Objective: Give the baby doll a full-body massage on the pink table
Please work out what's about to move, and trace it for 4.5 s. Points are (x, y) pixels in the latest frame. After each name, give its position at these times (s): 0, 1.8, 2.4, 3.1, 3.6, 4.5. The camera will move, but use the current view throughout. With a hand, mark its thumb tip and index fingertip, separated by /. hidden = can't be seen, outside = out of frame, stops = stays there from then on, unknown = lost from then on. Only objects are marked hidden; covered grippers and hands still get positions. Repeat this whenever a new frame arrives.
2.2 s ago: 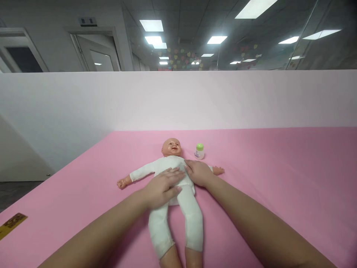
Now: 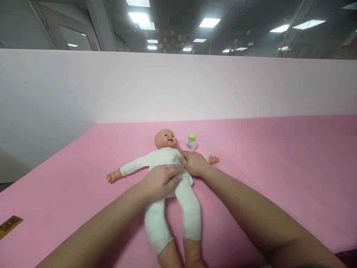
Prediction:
left hand: (183, 179)/(190, 170) (162, 158)/(164, 150) (186, 190)/(191, 195) (163, 156)/(162, 150) (162, 156)/(162, 150) (154, 157)/(154, 156)
right hand: (178, 156)/(178, 153) (174, 161)/(176, 151) (176, 159)/(181, 155) (180, 158)/(181, 157) (167, 201)/(158, 196) (181, 162)/(187, 154)

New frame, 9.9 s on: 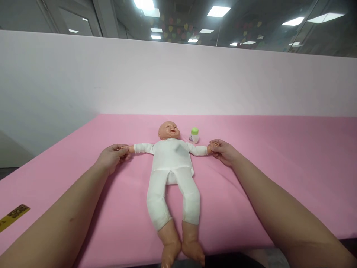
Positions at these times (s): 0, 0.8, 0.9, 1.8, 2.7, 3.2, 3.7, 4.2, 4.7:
left hand: (130, 148)/(129, 148) (129, 151)/(128, 145) (129, 150)/(128, 146) (127, 149)/(127, 146) (126, 148)/(127, 147) (129, 149)/(127, 147) (126, 148)/(126, 148) (122, 149)/(121, 148) (121, 149)/(122, 148)
right hand: (211, 148)/(212, 144) (212, 147)/(211, 144) (212, 148)/(210, 146) (212, 147)/(210, 144) (212, 144)/(211, 145) (211, 153)/(212, 149) (213, 144)/(213, 144) (217, 147)/(219, 145) (218, 143)/(218, 143)

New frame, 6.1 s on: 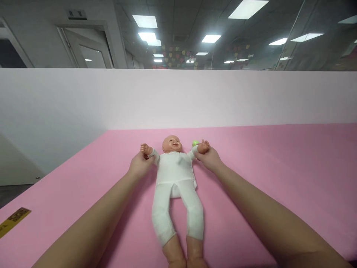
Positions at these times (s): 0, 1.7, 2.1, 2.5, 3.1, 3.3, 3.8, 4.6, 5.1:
left hand: (155, 157)/(152, 158) (152, 155)/(149, 154) (163, 165)/(166, 156) (164, 165)/(165, 159) (146, 158)/(148, 156) (146, 157)/(149, 156) (163, 165)/(165, 157) (153, 156)/(153, 156) (149, 158)/(152, 158)

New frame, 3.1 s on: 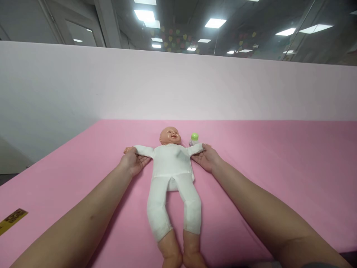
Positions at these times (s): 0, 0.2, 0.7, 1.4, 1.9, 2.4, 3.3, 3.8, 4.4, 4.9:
left hand: (142, 150)/(143, 147) (142, 148)/(144, 148) (159, 157)/(162, 149) (149, 147)/(149, 147) (144, 149)/(147, 149) (156, 151)/(154, 148) (158, 156)/(159, 148) (141, 147)/(142, 148) (159, 154)/(157, 141) (160, 163)/(168, 154)
right hand: (203, 144)/(199, 145) (201, 144)/(197, 145) (190, 156)/(185, 147) (193, 149)/(194, 142) (201, 144)/(194, 145) (189, 151)/(189, 145) (188, 159)/(183, 149) (204, 143)/(202, 144) (192, 153)/(189, 143) (188, 163)/(177, 159)

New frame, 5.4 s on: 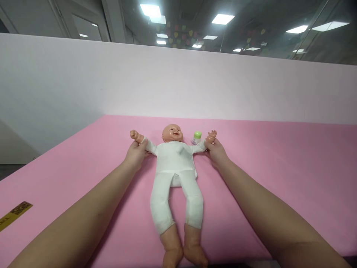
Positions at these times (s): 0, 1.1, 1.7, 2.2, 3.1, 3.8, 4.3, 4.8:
left hand: (148, 140)/(148, 140) (157, 146)/(155, 143) (162, 160)/(169, 151) (144, 145)/(145, 144) (159, 155)/(165, 148) (137, 145)/(132, 142) (137, 145)/(133, 139) outside/(165, 215)
right hand: (205, 142)/(210, 134) (194, 152)/(190, 143) (192, 158)/(183, 152) (208, 145)/(208, 142) (192, 157)/(184, 153) (207, 145)/(211, 137) (207, 143)/(208, 138) (206, 143)/(207, 137)

